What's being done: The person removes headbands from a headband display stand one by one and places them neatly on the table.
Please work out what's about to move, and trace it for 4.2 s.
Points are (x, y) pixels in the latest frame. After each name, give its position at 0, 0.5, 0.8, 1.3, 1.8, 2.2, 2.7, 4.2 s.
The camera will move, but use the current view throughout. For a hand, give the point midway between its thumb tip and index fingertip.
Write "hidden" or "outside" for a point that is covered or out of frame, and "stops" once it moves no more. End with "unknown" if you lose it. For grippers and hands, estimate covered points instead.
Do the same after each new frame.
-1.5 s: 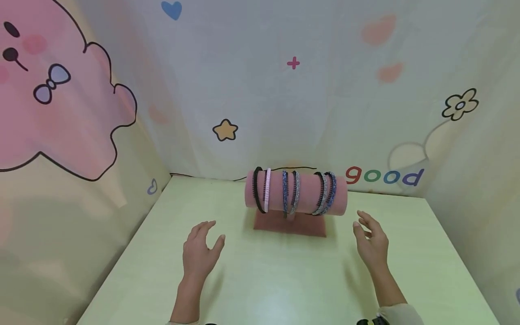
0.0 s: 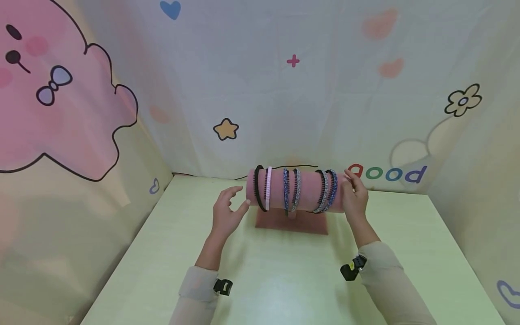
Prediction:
left hand: (249, 192) (253, 184) (256, 181) (259, 177) (262, 174) (264, 178) (263, 180) (260, 183)

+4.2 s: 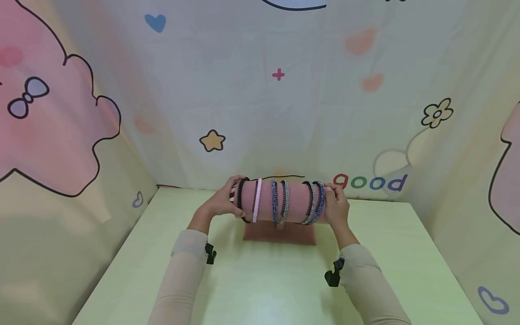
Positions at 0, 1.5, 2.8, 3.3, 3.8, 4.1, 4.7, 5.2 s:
black toothed headband: (241, 198) (241, 198) (233, 199) (227, 205) (228, 213) (225, 216) (222, 231) (219, 241)
left hand: (248, 193) (249, 189) (244, 194) (237, 199) (233, 206) (233, 209) (230, 222) (227, 229)

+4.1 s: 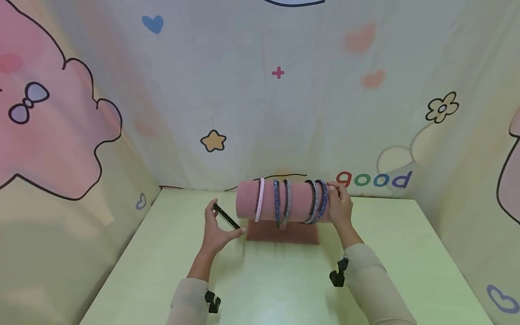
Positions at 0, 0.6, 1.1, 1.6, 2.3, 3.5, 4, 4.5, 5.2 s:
black toothed headband: (227, 217) (224, 231) (222, 240) (222, 245) (223, 249) (222, 255) stops
left hand: (235, 210) (232, 222) (229, 229) (227, 232) (230, 236) (227, 237) (227, 226) (238, 214) (251, 197)

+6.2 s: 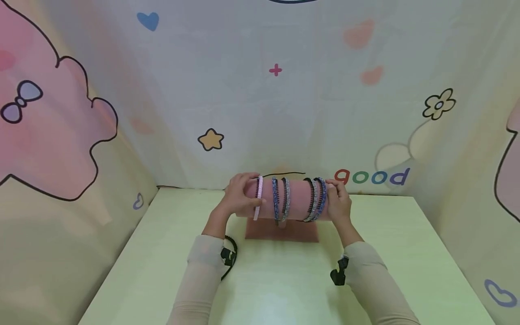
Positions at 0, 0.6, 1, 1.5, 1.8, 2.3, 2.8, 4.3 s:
pale pink toothed headband: (259, 196) (259, 197) (259, 198) (255, 198) (252, 197) (251, 198) (250, 197) (241, 196)
left hand: (264, 186) (265, 188) (265, 191) (262, 192) (260, 191) (258, 191) (256, 190) (248, 190)

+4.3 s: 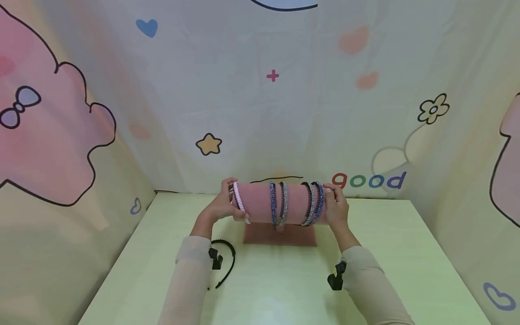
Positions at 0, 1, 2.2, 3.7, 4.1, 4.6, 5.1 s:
pale pink toothed headband: (239, 200) (231, 213) (201, 245) (175, 257) (178, 258) (180, 258) (187, 258)
left hand: (246, 194) (238, 206) (209, 230) (187, 238) (192, 240) (193, 239) (198, 238)

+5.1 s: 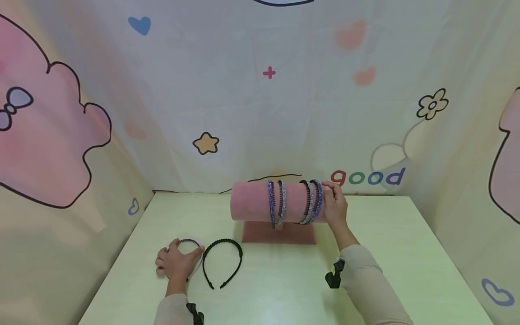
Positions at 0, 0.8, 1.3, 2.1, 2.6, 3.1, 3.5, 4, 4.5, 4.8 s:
left hand: (197, 238) (201, 229) (217, 216) (248, 203) (262, 194) (267, 189) (272, 186) (273, 188) (275, 193) (273, 192)

